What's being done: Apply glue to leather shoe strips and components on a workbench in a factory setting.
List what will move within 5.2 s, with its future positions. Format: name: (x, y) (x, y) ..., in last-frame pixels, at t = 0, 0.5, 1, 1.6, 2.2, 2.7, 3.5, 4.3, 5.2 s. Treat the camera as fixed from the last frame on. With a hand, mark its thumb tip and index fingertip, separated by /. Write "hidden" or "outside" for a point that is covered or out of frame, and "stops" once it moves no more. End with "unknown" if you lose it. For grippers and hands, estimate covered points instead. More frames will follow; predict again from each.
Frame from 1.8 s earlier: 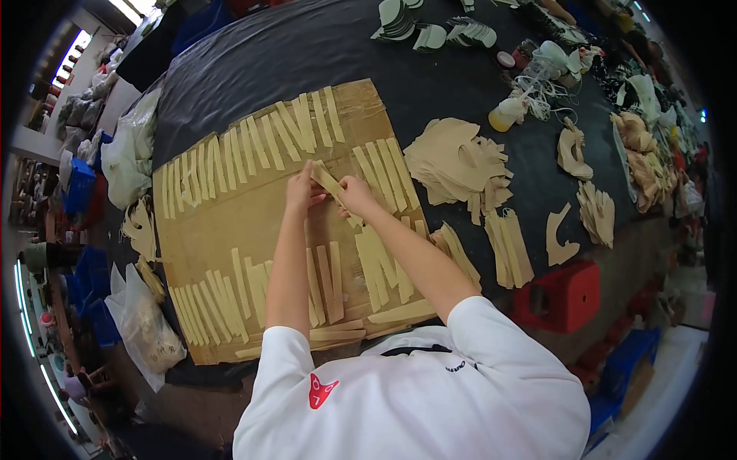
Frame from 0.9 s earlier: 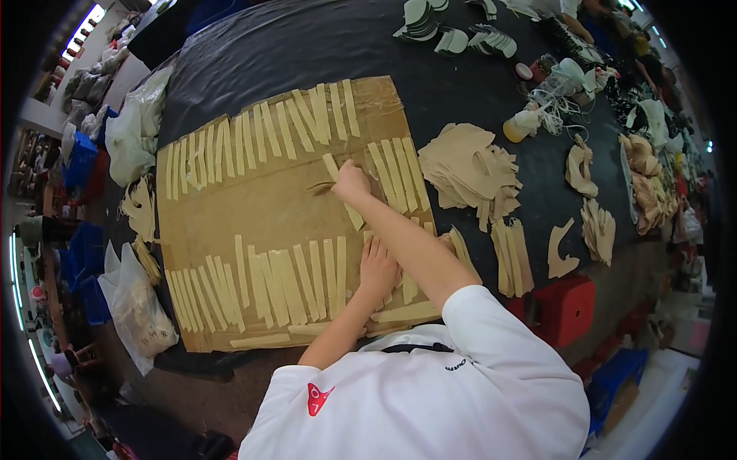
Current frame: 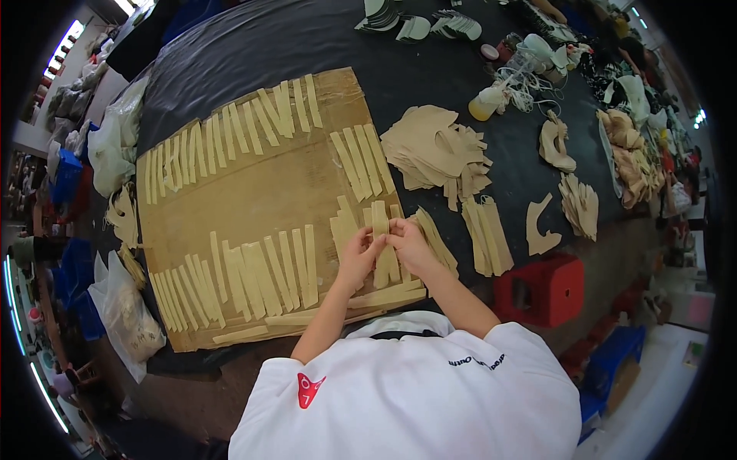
bundle of tan leather strips: (381, 239) (394, 241) (395, 244) (382, 241) (374, 246) (377, 246) (358, 234) (362, 236) (361, 240)
left hand: (377, 234)/(378, 229) (391, 241)/(387, 230) (374, 231)/(370, 229) (378, 249)/(367, 241) (381, 255)/(374, 261) (379, 259)/(369, 262) (367, 247)/(364, 259) (362, 246)/(359, 242) (333, 239)/(332, 235)
right hand: (382, 235)/(380, 227) (398, 235)/(403, 226) (390, 233)/(402, 222) (382, 227)/(386, 214) (372, 237)/(372, 229) (370, 230)/(378, 219) (352, 217)/(356, 206) (353, 227)/(354, 221) (351, 230)/(354, 214)

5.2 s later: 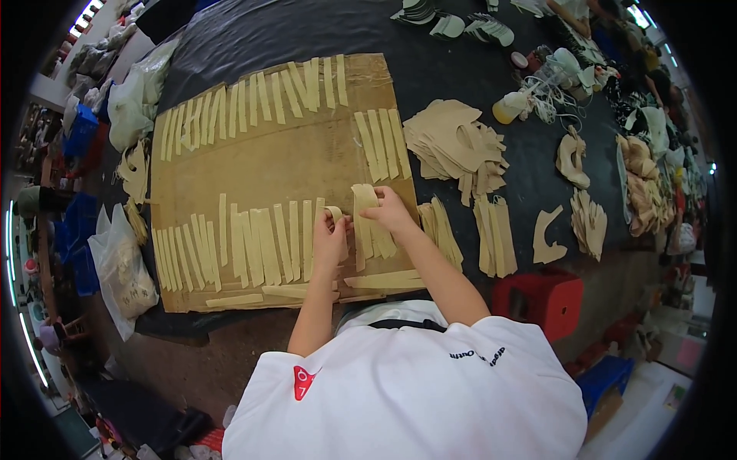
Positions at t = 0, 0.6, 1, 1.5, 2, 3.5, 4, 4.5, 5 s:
bundle of tan leather strips: (371, 221) (381, 203) (439, 230) (435, 240) stops
small bunch of tan leather strips: (382, 144) (382, 144) (382, 144) (382, 144) (382, 144) (381, 145) (388, 146) (383, 147) (396, 181)
left hand: (343, 216)/(343, 212) (382, 213)/(381, 200) (434, 241)/(437, 240) (395, 252)/(399, 274) (330, 335)/(327, 339) (364, 136)/(355, 133) (381, 133)/(374, 133) (373, 141)/(362, 137) (385, 173)/(360, 156)
right hand: (362, 209)/(367, 194) (369, 197)/(371, 186) (429, 212)/(434, 192) (435, 229)/(452, 204) (451, 229)/(457, 208) (391, 137)/(400, 127) (404, 129)/(406, 127) (382, 138)/(389, 130) (397, 182)/(397, 182)

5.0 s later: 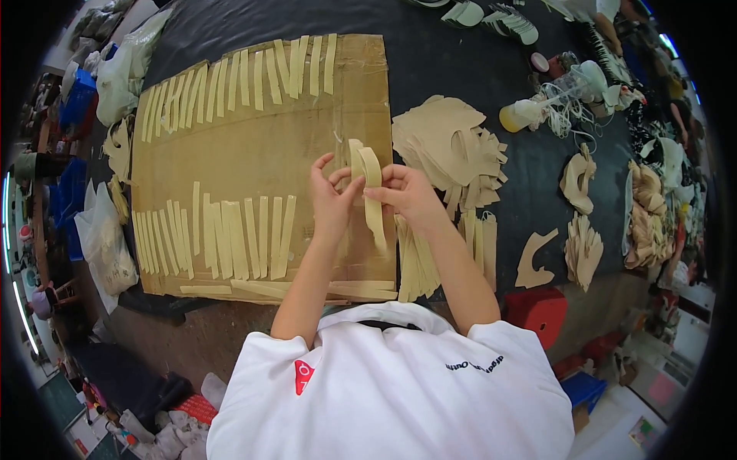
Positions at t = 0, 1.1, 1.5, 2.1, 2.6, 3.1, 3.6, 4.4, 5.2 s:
small bunch of tan leather strips: (370, 190) (408, 264) stops
stack of tan leather strips: (261, 289) (261, 289) (261, 289) (285, 294) (272, 297) (270, 294) (283, 262) (273, 294) (273, 292)
left hand: (359, 178)/(334, 156) (390, 298)/(380, 298) (344, 291)/(337, 284) (270, 299)/(269, 292) (254, 292)/(241, 282) (251, 287)/(232, 280) (279, 285)/(271, 275) (250, 290)/(249, 288) (257, 293)/(254, 284)
right hand: (368, 195)/(369, 193) (424, 241)/(440, 229) (368, 289)/(368, 283) (317, 289)/(316, 281) (314, 299)/(319, 300) (309, 294)/(313, 291) (304, 224)/(308, 220) (311, 292)/(315, 288) (293, 294)/(292, 281)

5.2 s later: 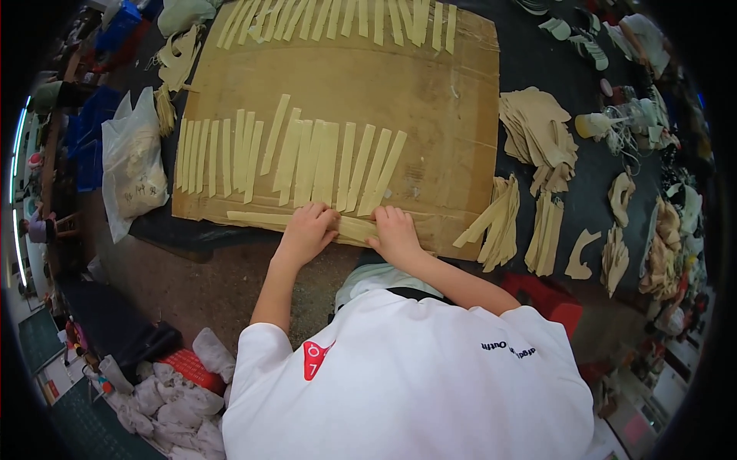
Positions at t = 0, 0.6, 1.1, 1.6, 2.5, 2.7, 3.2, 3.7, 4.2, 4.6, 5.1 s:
stack of tan leather strips: (354, 230) (285, 226) (256, 214) (261, 218) (385, 166) (382, 172) (376, 175) (388, 182) (386, 180) (377, 176) (347, 188)
left hand: (332, 229)/(333, 217) (267, 226)/(266, 220) (248, 223)/(244, 206) (244, 227)/(241, 219) (387, 197)/(373, 199) (362, 192)/(345, 185) (367, 160)/(366, 147) (64, 335)/(59, 339) (80, 375)/(81, 382) (127, 296)/(155, 321) (356, 185)/(364, 188)
right hand: (369, 238)/(373, 224) (309, 235)/(310, 223) (277, 219)/(275, 210) (285, 226)/(284, 217) (396, 156)/(387, 135) (404, 167)/(409, 152) (380, 171)/(401, 163) (394, 164)/(402, 166) (388, 169)/(404, 163) (381, 164)/(398, 160) (338, 196)/(353, 184)

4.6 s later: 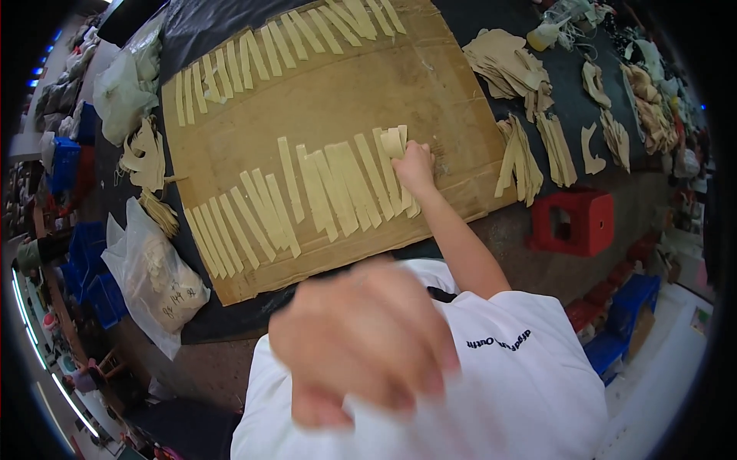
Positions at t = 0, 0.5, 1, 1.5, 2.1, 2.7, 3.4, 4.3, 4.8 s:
stack of tan leather strips: (400, 171) (389, 193) (353, 199) (355, 189) (356, 189) (343, 195) (368, 207) (343, 184) (344, 189)
left hand: (343, 399)/(385, 398) (396, 186)/(401, 186) (342, 175)/(351, 165) (353, 169)/(347, 163) (338, 163)/(325, 152) (340, 181)/(323, 173) (373, 200)/(380, 206) (312, 177)/(307, 184) (332, 161)/(337, 167)
right hand: (398, 160)/(410, 149) (389, 204)/(393, 187) (380, 218)/(387, 222) (370, 164)/(380, 156) (376, 160)/(382, 155) (387, 148)/(384, 148) (421, 107)/(427, 106) (339, 167)/(344, 173) (338, 179)/(342, 184)

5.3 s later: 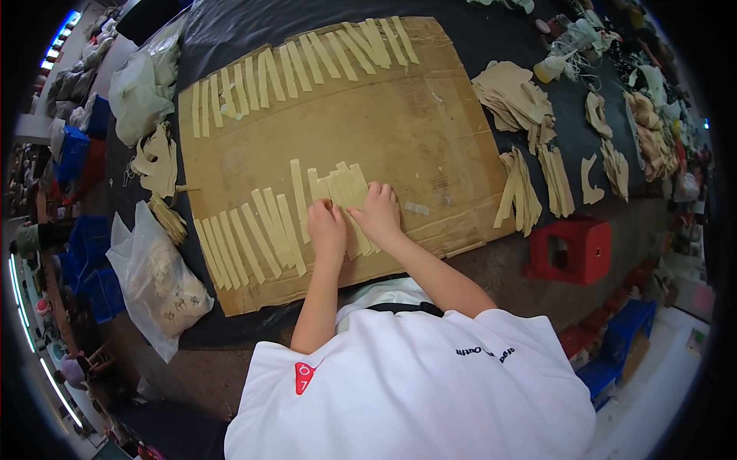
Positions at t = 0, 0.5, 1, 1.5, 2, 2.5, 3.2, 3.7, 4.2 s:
stack of tan leather strips: (356, 208) (358, 210) (381, 205) (375, 204) (363, 216) (390, 204) (350, 215) stops
left hand: (337, 205)/(327, 204) (345, 203)/(343, 198) (343, 203)/(341, 197) (338, 196)/(342, 198) (342, 196)/(335, 199) (341, 195)/(328, 196) (340, 236)/(332, 236) (326, 209)/(318, 206) (354, 230)/(344, 228)
right hand: (354, 209)/(371, 193) (351, 199)/(365, 190) (375, 193)/(378, 190) (371, 193)/(368, 185) (360, 216)/(362, 216) (388, 193)/(387, 189) (352, 212)/(366, 199) (344, 206)/(357, 189) (346, 200)/(345, 182)

